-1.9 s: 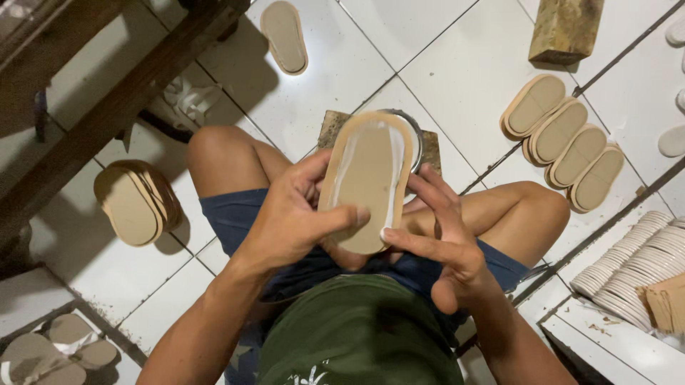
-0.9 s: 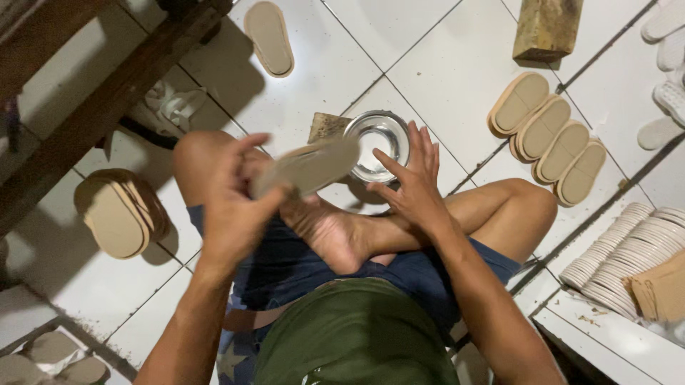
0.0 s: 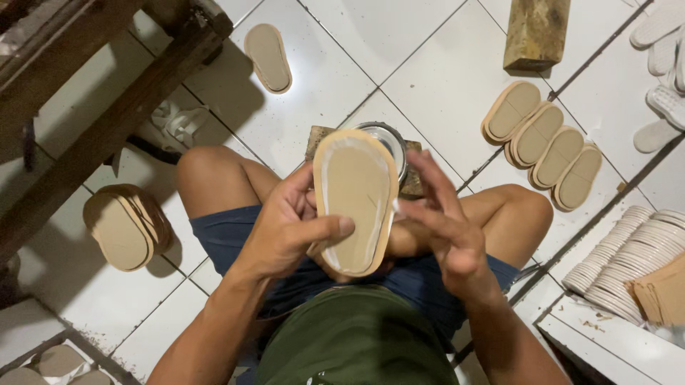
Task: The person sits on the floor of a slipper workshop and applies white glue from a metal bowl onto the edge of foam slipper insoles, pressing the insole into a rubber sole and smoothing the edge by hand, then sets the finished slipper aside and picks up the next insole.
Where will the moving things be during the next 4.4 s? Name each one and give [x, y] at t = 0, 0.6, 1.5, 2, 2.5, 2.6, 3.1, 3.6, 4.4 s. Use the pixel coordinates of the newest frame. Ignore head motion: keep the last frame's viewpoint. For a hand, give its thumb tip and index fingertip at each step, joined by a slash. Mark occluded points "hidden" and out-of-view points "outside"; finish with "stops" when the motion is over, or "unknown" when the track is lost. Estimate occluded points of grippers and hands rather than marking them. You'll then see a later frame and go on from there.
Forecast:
tan foam insole with beige rim: [355, 201] [349, 206] [231, 182] [355, 201] [373, 250] [359, 228] [354, 173] [351, 171] [313, 49]
left hand: [345, 225]/[349, 164] [342, 222]/[347, 165] [209, 169]/[207, 148] [351, 223]/[362, 170] [362, 274]/[386, 234] [350, 250]/[365, 201] [352, 183]/[359, 141] [351, 184]/[343, 143] [249, 188]/[251, 176]
right hand: [469, 261]/[393, 205] [431, 251]/[380, 185] [382, 179]/[386, 168] [461, 257]/[389, 208] [479, 202]/[380, 209] [482, 211]/[388, 180] [446, 337]/[403, 233] [395, 229]/[431, 167] [381, 116]/[413, 74]

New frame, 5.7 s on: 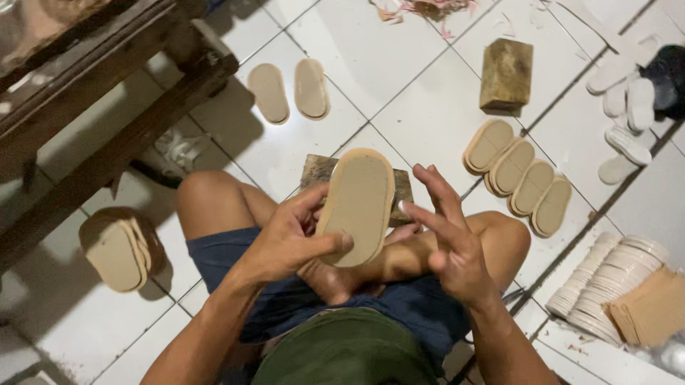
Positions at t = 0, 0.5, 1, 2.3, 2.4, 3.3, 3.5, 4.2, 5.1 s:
tan foam insole with beige rim: [355, 207] [366, 214] [366, 185] [349, 244] [352, 254] [339, 187] [331, 192] [303, 191] [352, 234]
left hand: [347, 241]/[354, 187] [352, 251]/[362, 200] [364, 217]/[354, 169] [333, 270]/[344, 227] [337, 280]/[354, 236] [351, 207]/[329, 172] [329, 223]/[322, 177] [303, 207]/[299, 170] [346, 261]/[352, 210]
right hand: [433, 259]/[403, 213] [438, 311]/[386, 256] [411, 307]/[386, 239] [444, 288]/[387, 239] [456, 274]/[393, 230] [385, 304]/[359, 249] [380, 238]/[364, 207] [419, 234]/[389, 216] [447, 261]/[382, 208]

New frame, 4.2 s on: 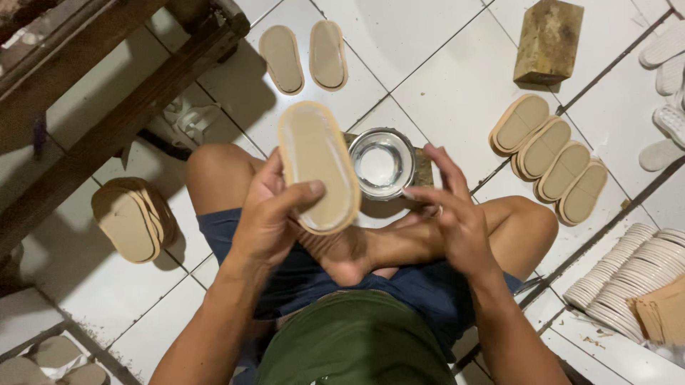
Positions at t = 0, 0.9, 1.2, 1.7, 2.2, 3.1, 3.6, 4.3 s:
tan foam insole with beige rim: [318, 168] [364, 216] [362, 180] [267, 187] [338, 186] [362, 204] [354, 173] [424, 35]
left hand: [317, 184]/[314, 143] [361, 244]/[370, 189] [362, 195]/[363, 150] [267, 182]/[250, 153] [338, 203]/[339, 152] [361, 220]/[369, 170] [358, 184]/[358, 145] [305, 184]/[305, 165]
right hand: [442, 217]/[408, 195] [474, 251]/[404, 188] [385, 320]/[395, 229] [365, 197]/[373, 163] [443, 265]/[400, 215] [422, 293]/[393, 212] [392, 323]/[394, 236] [426, 83]/[498, 36]

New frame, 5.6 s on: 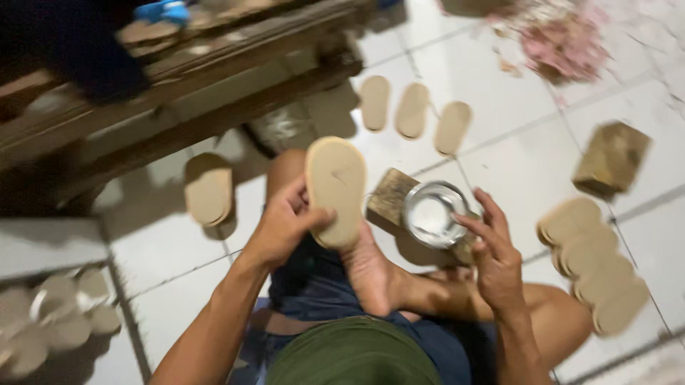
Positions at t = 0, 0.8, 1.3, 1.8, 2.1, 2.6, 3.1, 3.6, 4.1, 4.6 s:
tan foam insole with beige rim and dark mark: [336, 191] [451, 225] [442, 196] [358, 207] [387, 211] [469, 248] [478, 244] [492, 209] [443, 188] [350, 172]
left hand: [327, 212]/[330, 179] [414, 256]/[426, 212] [421, 229]/[416, 191] [341, 177]/[344, 166] [372, 207]/[380, 176] [423, 266]/[444, 218] [431, 264]/[450, 212] [452, 225]/[441, 177] [423, 216]/[413, 175] [315, 157]/[321, 143]
right hand: [476, 242]/[457, 222] [468, 362]/[427, 287] [452, 339]/[421, 270] [418, 235]/[431, 212] [458, 228]/[451, 222] [525, 344]/[486, 262] [512, 359]/[452, 282] [472, 339]/[462, 267] [470, 292]/[452, 243] [413, 234]/[430, 208]

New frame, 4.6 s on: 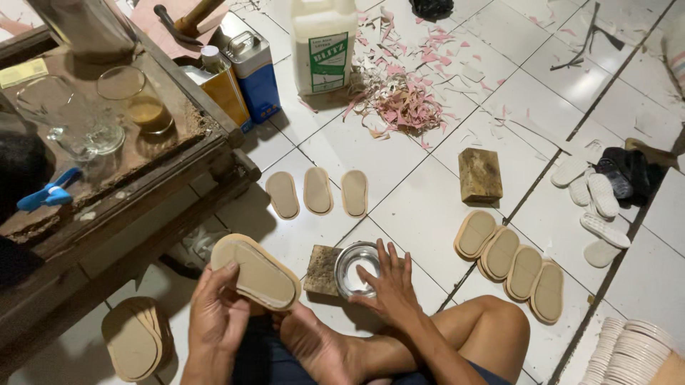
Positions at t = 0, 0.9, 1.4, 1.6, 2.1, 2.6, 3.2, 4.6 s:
tan foam insole with beige rim and dark mark: [256, 273] [295, 278] [322, 270] [308, 286] [310, 281] [251, 330] [248, 322] [307, 291]
left hand: [228, 268]/[232, 253] [293, 281]/[301, 262] [319, 277]/[326, 257] [305, 286]/[314, 272] [313, 290]/[316, 269] [247, 334]/[230, 311] [227, 325]/[215, 305] [299, 294]/[305, 284]
right hand: [351, 300]/[358, 269] [381, 280]/[376, 275] [365, 287]/[367, 268] [354, 299]/[360, 270] [361, 298]/[367, 272] stops

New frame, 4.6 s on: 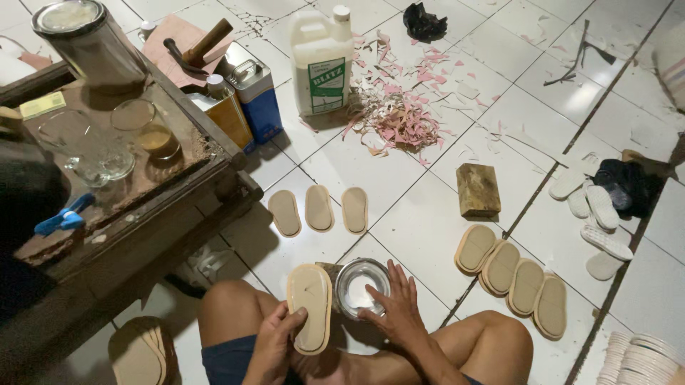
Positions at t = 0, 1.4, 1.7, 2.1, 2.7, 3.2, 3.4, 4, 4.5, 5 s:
tan foam insole with beige rim and dark mark: [309, 308] [314, 311] [306, 299] [302, 296] [343, 286] [377, 362] [354, 323] [345, 290] [269, 312] [327, 317]
left hand: [301, 312]/[308, 301] [309, 313]/[314, 301] [303, 302]/[307, 289] [299, 301]/[304, 287] [341, 318]/[340, 273] outside/[371, 360] [343, 357]/[349, 310] [345, 312]/[342, 279] [256, 306]/[247, 287] [321, 330]/[320, 291]
right hand: [360, 312]/[368, 285] [360, 308]/[368, 286] [364, 307]/[369, 282] [369, 299]/[372, 291] [429, 377]/[382, 322] [478, 324]/[387, 307] [448, 354]/[383, 303] outside/[380, 336] [354, 331]/[359, 297] [413, 360]/[382, 328]

